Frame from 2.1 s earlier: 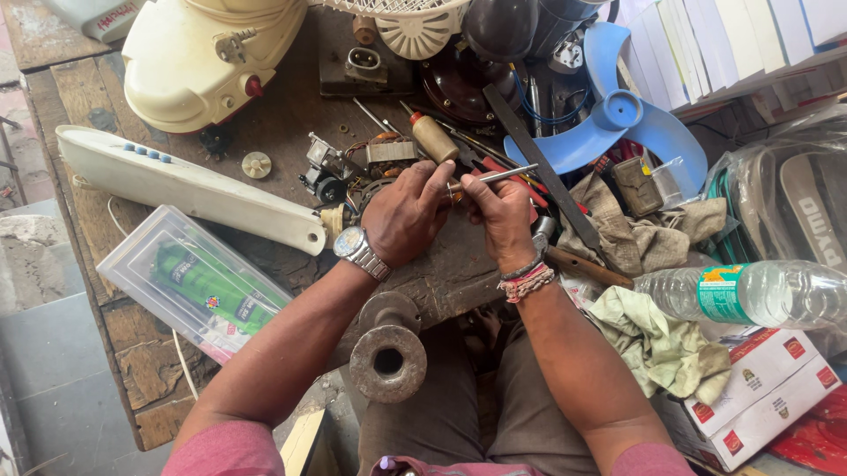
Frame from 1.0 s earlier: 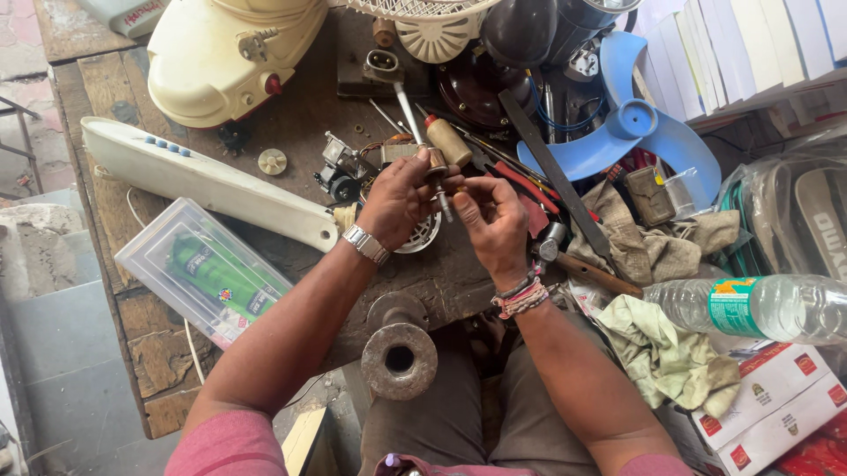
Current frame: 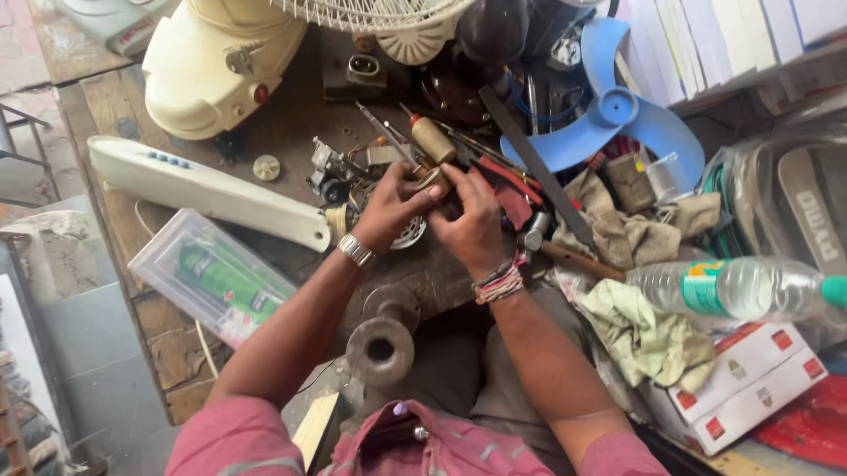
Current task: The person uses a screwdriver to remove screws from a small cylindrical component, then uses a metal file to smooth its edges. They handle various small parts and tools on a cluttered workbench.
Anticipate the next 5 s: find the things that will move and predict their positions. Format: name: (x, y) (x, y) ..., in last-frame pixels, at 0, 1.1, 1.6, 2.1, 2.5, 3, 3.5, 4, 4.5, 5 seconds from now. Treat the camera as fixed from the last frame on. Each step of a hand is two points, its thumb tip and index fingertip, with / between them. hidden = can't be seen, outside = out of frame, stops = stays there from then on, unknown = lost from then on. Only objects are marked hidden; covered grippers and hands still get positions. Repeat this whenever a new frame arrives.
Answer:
motor rotor with steel shaft: (425, 176) hidden hidden (460, 226) (467, 243) stops
spool-shaped flanged metal pipe: (384, 336) (384, 336) (384, 336) (384, 336) (384, 336) (408, 339) (501, 262) (510, 248) stops
clear plastic box with green contents: (214, 280) (214, 280) (214, 280) (214, 280) (247, 305) (236, 310) (229, 296) stops
left hand: (434, 194)/(426, 176) (354, 134)/(339, 123) (363, 146)/(334, 132) (374, 158)/(353, 140) (294, 259)/(234, 226) (286, 306)/(265, 263) (345, 191)/(327, 159) (346, 163)/(324, 137) (359, 183)/(323, 139) (361, 182)/(314, 153)
right hand: (432, 204)/(447, 169) (414, 235)/(440, 207) (428, 214)/(447, 199) (450, 218)/(455, 207) (432, 307)/(413, 283) (395, 348)/(391, 326) (461, 273)/(470, 258) (455, 311)/(468, 300) (420, 229)/(421, 196) (377, 179)/(422, 137)

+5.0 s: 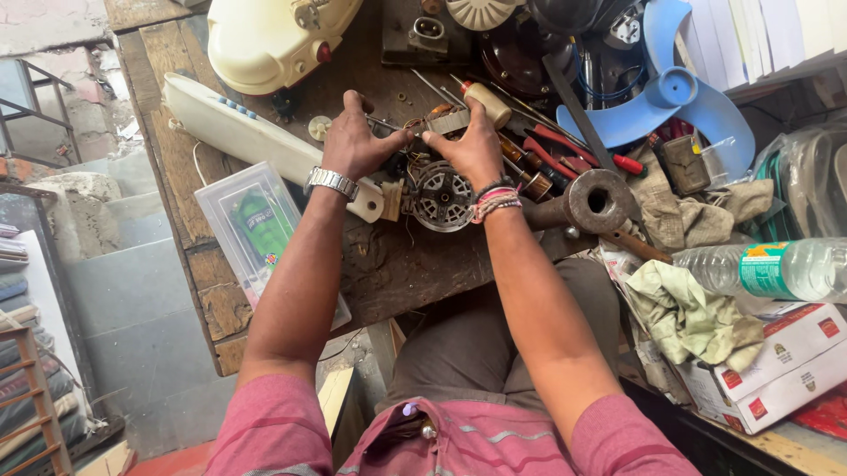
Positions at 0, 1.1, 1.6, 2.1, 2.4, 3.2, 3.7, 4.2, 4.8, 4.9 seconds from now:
motor stator with copper windings: (447, 122) (451, 152) (444, 177) (442, 174) (438, 190) (440, 191) (441, 192) (441, 192) (434, 186) (434, 186)
metal motor end cover with gearbox: (383, 130) (380, 127) (370, 136) (372, 136) (370, 147) (371, 145) (374, 144) (386, 147) (399, 139) (399, 139)
left hand: (410, 136)/(364, 103) (365, 131)/(358, 56) (355, 120)/(351, 65) (355, 123)/(353, 73) (358, 125)/(361, 78) (357, 121)/(362, 77) (357, 120)/(364, 78) (372, 122)/(384, 97) (358, 90)/(354, 94) (385, 99)/(373, 109)
right hand: (426, 135)/(472, 96) (430, 170)/(485, 132) (420, 205)/(482, 159) (433, 216)/(461, 133) (430, 223)/(449, 138) (430, 222)/(457, 150) (439, 224)/(453, 150) (442, 229)/(461, 160) (575, 213)/(584, 206) (572, 212)/(580, 203)

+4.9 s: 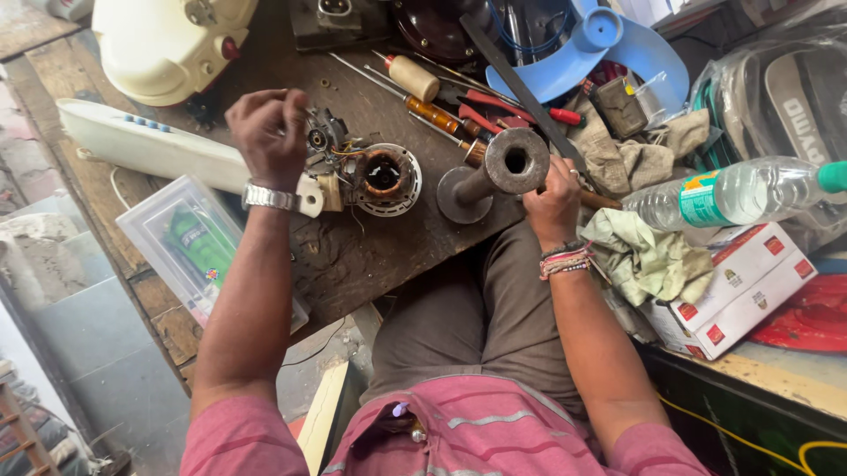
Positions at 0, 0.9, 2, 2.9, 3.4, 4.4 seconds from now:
motor rotor with steel shaft: (475, 153) (475, 153) (613, 100) (372, 218) (307, 135) (237, 120)
spool-shaped flanged metal pipe: (490, 177) (490, 177) (490, 177) (490, 177) (524, 166) (539, 149)
motor stator with copper windings: (381, 175) (381, 176) (386, 183) (386, 183) (386, 183) (383, 121)
left hand: (305, 96)/(297, 108) (380, 199)/(370, 139) (342, 135)/(324, 116) (360, 213)/(384, 209) (272, 122)/(307, 111) (203, 123)/(230, 102)
right hand: (525, 176)/(531, 165) (507, 166)/(525, 141) (629, 129)/(621, 115) (477, 237)/(495, 206) (487, 188)/(498, 158) (390, 154)/(363, 67)

